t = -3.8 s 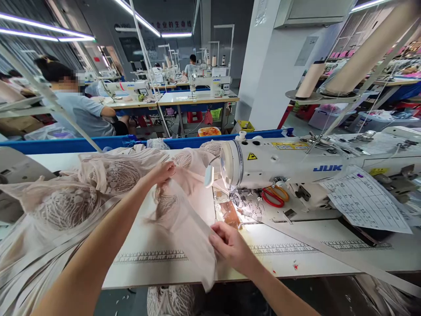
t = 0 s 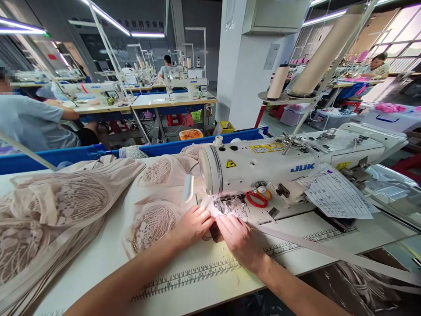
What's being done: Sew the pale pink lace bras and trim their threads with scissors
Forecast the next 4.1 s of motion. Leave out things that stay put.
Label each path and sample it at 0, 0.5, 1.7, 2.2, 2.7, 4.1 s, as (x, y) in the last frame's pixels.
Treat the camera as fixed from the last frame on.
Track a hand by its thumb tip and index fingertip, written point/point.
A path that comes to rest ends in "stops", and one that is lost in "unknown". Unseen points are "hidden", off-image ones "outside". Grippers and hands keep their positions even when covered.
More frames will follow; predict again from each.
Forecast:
pale pink lace bra: (161, 206) (159, 205) (160, 171) (155, 182) stops
pale pink lace bra: (49, 219) (49, 219) (49, 219) (39, 228) (33, 240) (128, 235)
left hand: (212, 222)/(212, 223) (212, 215)/(214, 214) (168, 187)/(169, 174) (32, 206)/(39, 205) (57, 208)/(69, 213) (205, 220)/(211, 215)
right hand: (224, 225)/(217, 221) (226, 228)/(217, 224) (225, 237)/(217, 230) unknown

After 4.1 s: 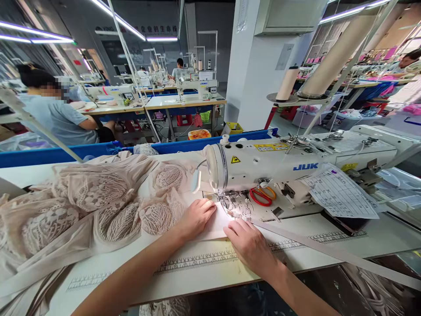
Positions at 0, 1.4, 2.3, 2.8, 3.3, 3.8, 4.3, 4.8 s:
pale pink lace bra: (141, 220) (147, 220) (146, 216) (146, 215) (144, 216) (146, 211) (151, 202) (170, 222)
left hand: (210, 213)/(216, 210) (218, 220)/(221, 209) (217, 222)/(219, 221) (215, 212)/(218, 212) (211, 211)/(217, 211) (207, 202)/(213, 203) (166, 214)/(171, 206) unknown
right hand: (235, 235)/(228, 238) (239, 232)/(227, 229) (228, 227)/(221, 221) (227, 222)/(219, 215) (228, 223)/(219, 218) (229, 224)/(219, 218) (227, 230)/(215, 224) (179, 250)/(182, 252)

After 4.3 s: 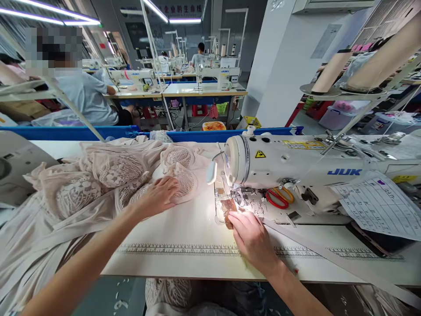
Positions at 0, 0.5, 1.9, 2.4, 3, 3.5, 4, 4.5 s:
pale pink lace bra: (164, 187) (181, 210) (176, 184) (176, 187) (180, 194) stops
right hand: (238, 226)/(226, 218) (190, 237)/(192, 238) (228, 216)/(226, 223) (224, 226)/(220, 235) (250, 230)/(240, 225) (252, 228)/(238, 223) (252, 228)/(238, 224) (251, 226)/(237, 220)

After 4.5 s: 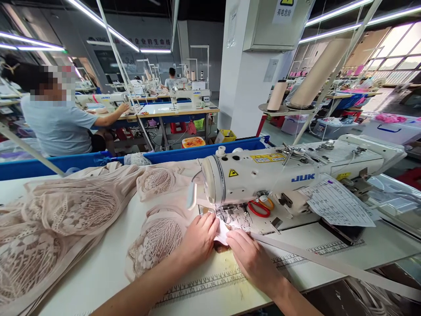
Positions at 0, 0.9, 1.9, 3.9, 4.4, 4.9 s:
pale pink lace bra: (161, 224) (160, 219) (160, 213) hidden (162, 187) outside
red and yellow handled scissors: hidden hidden hidden hidden (274, 297) (192, 285)
left hand: (213, 235)/(219, 220) (217, 236)/(218, 235) (213, 220)/(213, 223) unknown
right hand: (239, 245)/(225, 241) (227, 235)/(220, 233) (229, 239)/(219, 232) unknown

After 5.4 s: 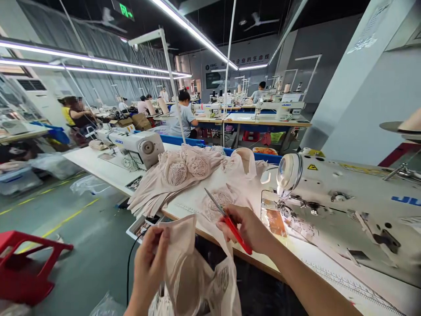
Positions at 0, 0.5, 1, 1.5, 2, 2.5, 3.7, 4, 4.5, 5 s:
pale pink lace bra: (232, 189) (223, 193) (225, 197) (244, 169) stops
pale pink lace bra: (197, 276) (196, 272) (199, 283) (199, 284) (213, 288) (213, 284) (214, 267) (215, 259) (210, 258) (204, 261)
red and yellow handled scissors: (230, 223) (196, 234) (235, 299) (228, 285) (227, 265) (228, 262) (246, 249) (242, 249) (233, 248) (226, 248)
left hand: (169, 231)/(168, 235) (193, 248)/(200, 252) (200, 261)/(202, 273) (198, 262)/(201, 272) (204, 274)/(211, 267) (210, 267)/(213, 270) (206, 250)/(210, 253) (205, 245)/(209, 250) (201, 238)/(200, 236) (216, 244)/(223, 249)
right hand: (214, 227)/(225, 226) (198, 241)/(203, 238) (223, 298)/(234, 315) (213, 290)/(232, 300) (210, 273)/(216, 275) (211, 269)/(219, 272) (230, 250)/(236, 254) (231, 244)/(234, 248) (231, 246)/(234, 247) (224, 247)/(225, 244)

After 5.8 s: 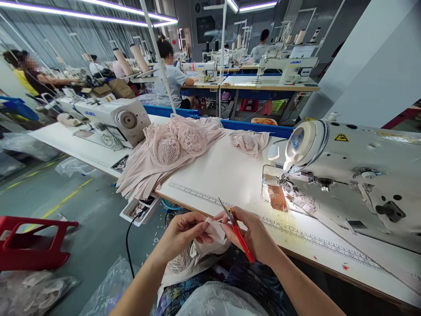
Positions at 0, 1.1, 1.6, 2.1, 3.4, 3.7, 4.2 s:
pale pink lace bra: (207, 241) (197, 249) (198, 249) (189, 227) (227, 168) stops
red and yellow handled scissors: (235, 227) (236, 231) (235, 231) (273, 221) (253, 235) (249, 233) (245, 226)
left hand: (211, 223)/(212, 228) (203, 227)/(201, 228) (203, 228)/(199, 232) (201, 169)/(193, 177) (191, 171)/(188, 166) (226, 215)/(235, 212) (217, 200)/(221, 199)
right hand: (221, 225)/(226, 228) (229, 240)/(239, 225) (230, 230)/(242, 227) (256, 219)/(272, 228) (260, 234)/(248, 223) (255, 233)/(245, 225) (250, 225)/(241, 216)

